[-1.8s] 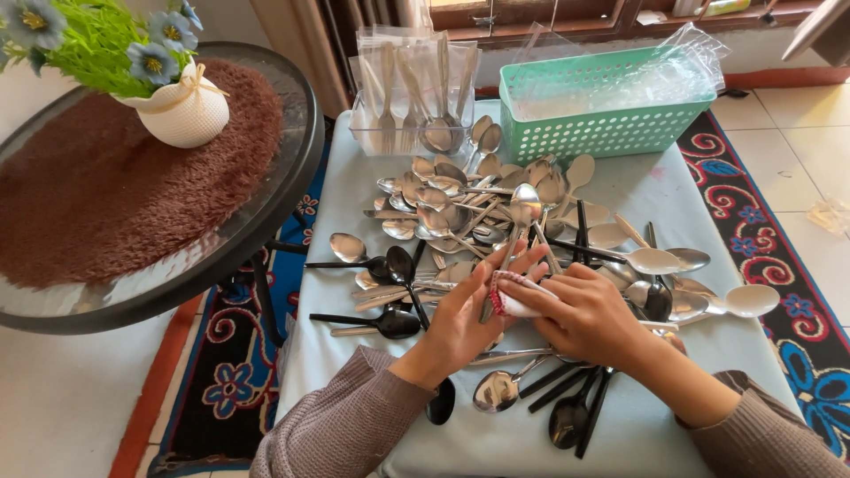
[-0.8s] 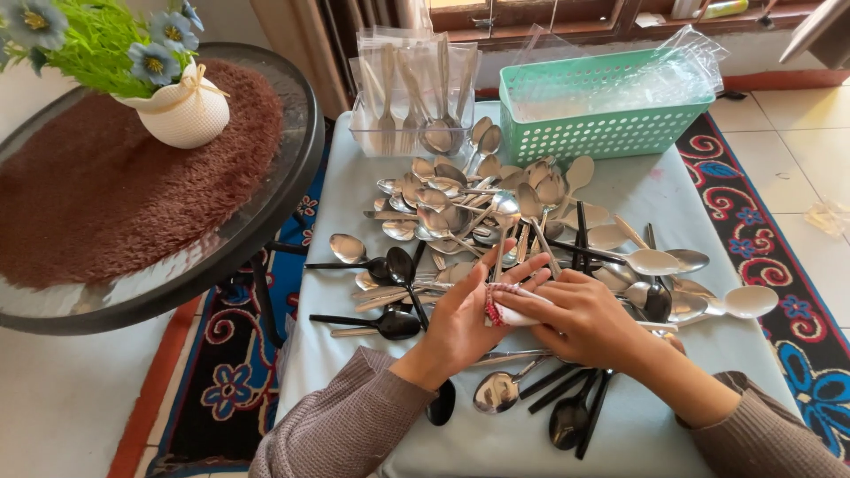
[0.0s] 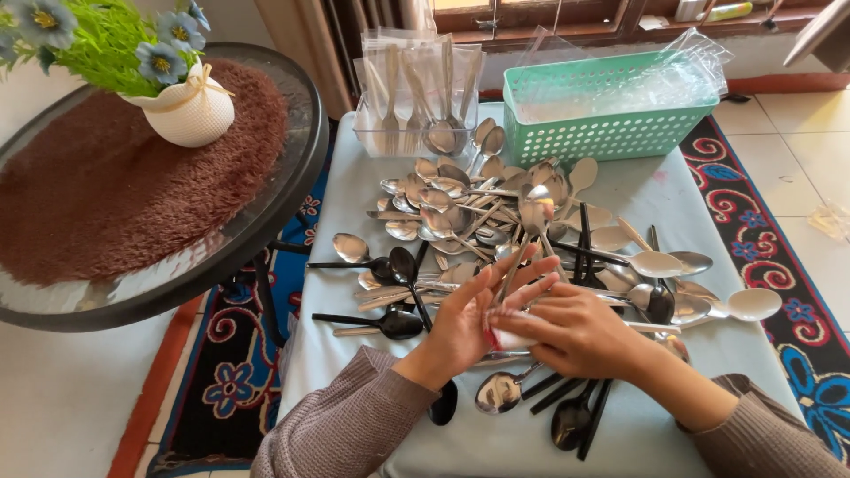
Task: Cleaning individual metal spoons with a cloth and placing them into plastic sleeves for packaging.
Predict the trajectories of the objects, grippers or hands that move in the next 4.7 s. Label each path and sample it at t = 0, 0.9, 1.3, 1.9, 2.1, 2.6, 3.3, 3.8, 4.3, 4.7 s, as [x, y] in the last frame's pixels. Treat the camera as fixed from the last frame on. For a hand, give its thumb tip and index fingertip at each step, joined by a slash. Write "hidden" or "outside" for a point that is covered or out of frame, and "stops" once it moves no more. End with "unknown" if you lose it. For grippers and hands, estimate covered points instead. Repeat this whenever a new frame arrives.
metal spoon: [514, 263] [511, 261] [514, 261] [517, 261] [521, 265] [533, 271] [527, 268] [530, 266] [531, 269] [527, 277]
red and white cloth: [509, 332] [502, 335] [508, 324] [524, 287] [537, 275] [555, 257] [570, 239] [572, 235] [558, 248] [544, 268]
left hand: [487, 268]/[532, 244] [483, 266]/[521, 237] [487, 267]/[522, 238] [492, 271]/[528, 241] [507, 284]/[532, 248] [522, 288]/[535, 264] [510, 282]/[527, 258] [512, 282]/[531, 257] [515, 285]/[533, 261] [519, 288]/[535, 264]
right hand: [523, 331]/[484, 321] [529, 338]/[492, 327] [523, 328]/[487, 313] [540, 299]/[507, 272] [549, 288]/[525, 261] [567, 273]/[545, 243] [579, 253]/[564, 222] [583, 251]/[573, 219] [571, 264]/[550, 233] [562, 279]/[535, 255]

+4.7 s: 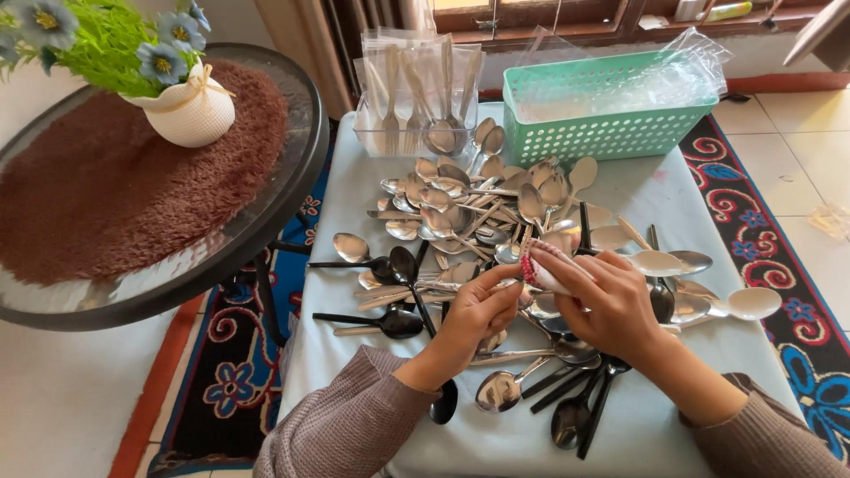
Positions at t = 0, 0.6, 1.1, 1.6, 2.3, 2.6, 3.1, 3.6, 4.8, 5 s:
metal spoon: [526, 276] [536, 274] [543, 280] [530, 267] [525, 270] [526, 267] [525, 266] [527, 268] [532, 275] [537, 279]
red and white cloth: [542, 267] [548, 262] [552, 265] [559, 269] [533, 270] [540, 257] [540, 260] [540, 258] [535, 264] [563, 239]
left hand: [517, 287]/[534, 263] [524, 294]/[541, 271] [528, 301]/[547, 280] [513, 286]/[530, 299] [518, 290]/[532, 291] [522, 292]/[532, 284] [516, 288]/[535, 283] [515, 290]/[534, 288] [521, 295]/[536, 289] [523, 299]/[541, 293]
right hand: [560, 277]/[533, 254] [562, 273]/[538, 247] [559, 278]/[539, 252] [572, 285]/[560, 262] [548, 285]/[526, 261] [556, 272]/[536, 251] [556, 276]/[533, 253] [554, 272]/[532, 248] [548, 279]/[528, 257] [571, 256]/[558, 227]

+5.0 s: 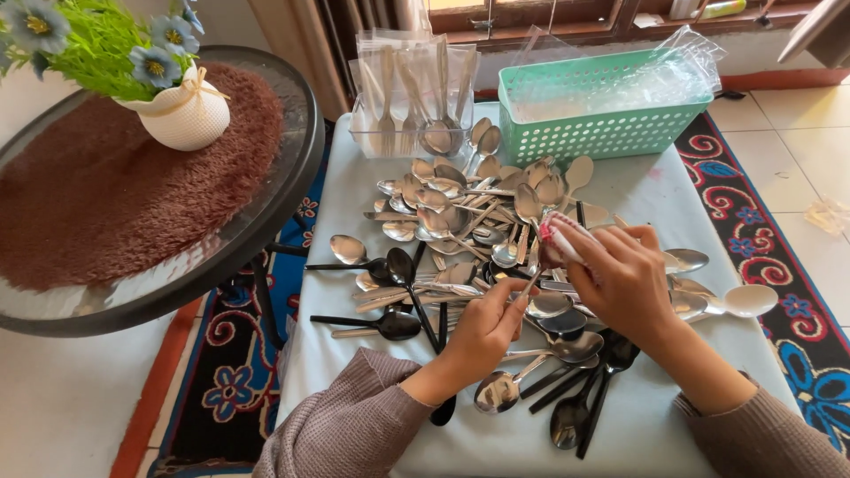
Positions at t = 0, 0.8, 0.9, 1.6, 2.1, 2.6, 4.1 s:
metal spoon: [534, 279] [525, 273] [527, 273] [521, 271] [515, 265] [517, 261] [506, 251]
red and white cloth: [559, 239] [533, 264] [551, 244] [544, 249] [531, 264] [521, 280] [499, 331]
left hand: [520, 299]/[538, 293] [517, 295]/[531, 280] [516, 296]/[530, 282] [512, 289]/[529, 276] [507, 281]/[524, 266] [510, 279]/[524, 252] [464, 258]/[512, 240]
right hand: [568, 256]/[555, 227] [547, 278]/[527, 255] [562, 261]/[545, 232] [561, 267]/[542, 240] [548, 277]/[522, 250] [534, 291]/[507, 266] [522, 334]/[489, 327]

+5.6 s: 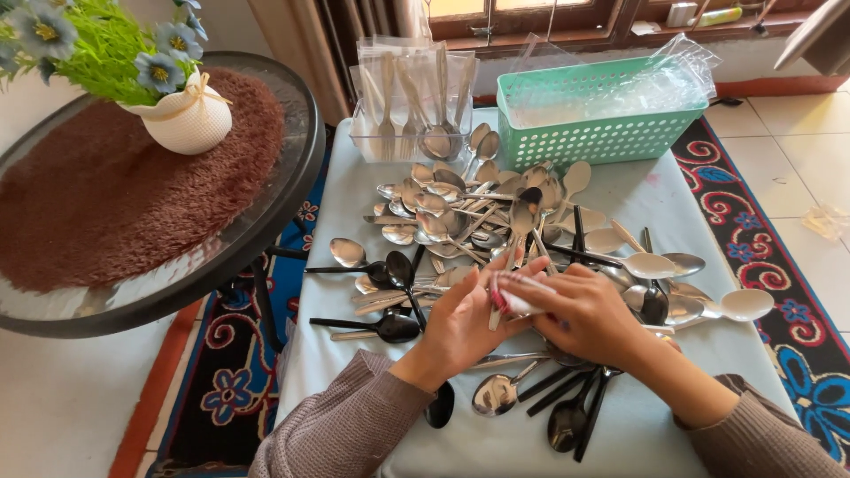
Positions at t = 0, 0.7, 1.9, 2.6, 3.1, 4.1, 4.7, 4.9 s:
metal spoon: [510, 255] [517, 268] stops
red and white cloth: [511, 296] [530, 273] [531, 262] [536, 257] [530, 262] [523, 272] [545, 249] [529, 266]
left hand: [473, 268]/[519, 245] [512, 284]/[523, 274] [499, 286]/[512, 281] [500, 288]/[514, 282] stops
right hand: [536, 307]/[501, 285] [547, 287]/[518, 259] [549, 277]/[522, 251] [555, 275]/[529, 242] [544, 281]/[522, 251] [544, 284]/[519, 257] [563, 267]/[540, 234] [550, 278]/[522, 252]

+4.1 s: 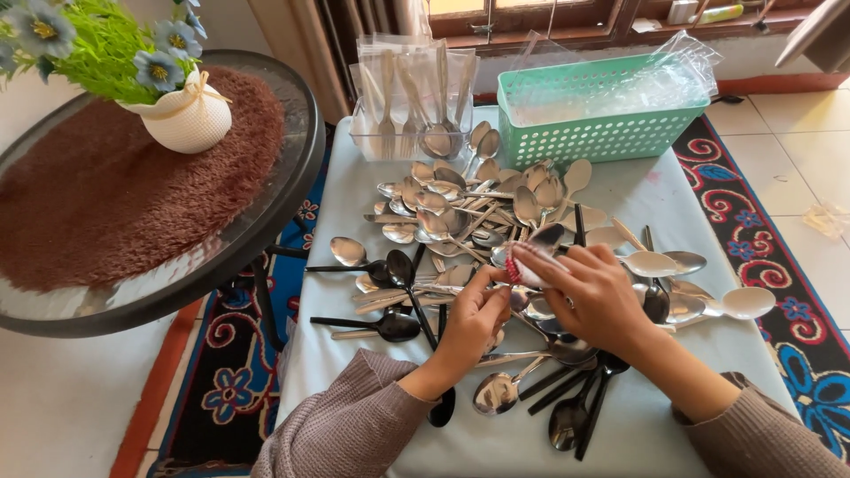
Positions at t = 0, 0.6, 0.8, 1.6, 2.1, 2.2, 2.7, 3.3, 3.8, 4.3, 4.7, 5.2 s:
metal spoon: [515, 276] [518, 275] [517, 272] [513, 269] [514, 269] [513, 267] [513, 266] [509, 249] [502, 249] [491, 245] [505, 245] [507, 246]
red and white cloth: [525, 270] [546, 247] [530, 264] [542, 241] [544, 241] [538, 251] [525, 272] [508, 305] [505, 320] [508, 359] stops
left hand: [503, 289]/[520, 281] [503, 288]/[522, 279] [502, 287]/[521, 279] [501, 285]/[517, 278] [502, 284]/[518, 278] [502, 283]/[518, 277] [505, 281]/[517, 271] [482, 267]/[516, 240] [507, 277]/[508, 235] [484, 263]/[495, 240] [494, 267]/[513, 264] [501, 269]/[514, 274]
right hand: [545, 282]/[520, 255] [564, 265]/[542, 232] [551, 276]/[523, 250] [569, 260]/[545, 225] [570, 260]/[545, 223] [559, 269]/[533, 238] [545, 283]/[515, 260] [527, 310]/[491, 292] [521, 321]/[490, 308] [591, 204]/[582, 199] [679, 104]/[677, 94] [718, 85]/[735, 65]

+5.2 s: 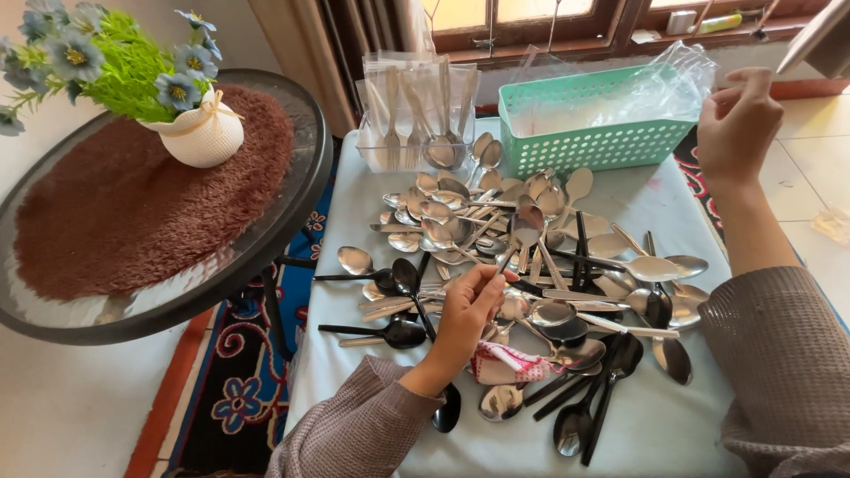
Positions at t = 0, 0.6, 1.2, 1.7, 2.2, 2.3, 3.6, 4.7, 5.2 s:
metal spoon: [507, 255] [482, 255] [477, 259] [536, 252] [624, 129] [620, 126] [673, 152] [658, 110] [641, 117]
clear plastic sleeve: [684, 82] [601, 107] [499, 264] [513, 289] [503, 127] [541, 116] [527, 182] [537, 214] [534, 218]
left hand: [502, 277]/[515, 283] [482, 262]/[491, 284] [481, 259]/[494, 274] [519, 281]/[529, 276] [529, 194]/[525, 125] [553, 209]/[573, 166] [504, 174]/[518, 178] [537, 203]/[533, 206] [532, 194]/[532, 206]
right hand: [712, 96]/[728, 78] [626, 145]/[625, 139] [523, 340]/[532, 342] [537, 246]/[525, 257] [637, 80]/[568, 88] [597, 106]/[569, 100] [657, 111]/[629, 96] [616, 107]/[595, 122] [601, 121]/[583, 135]

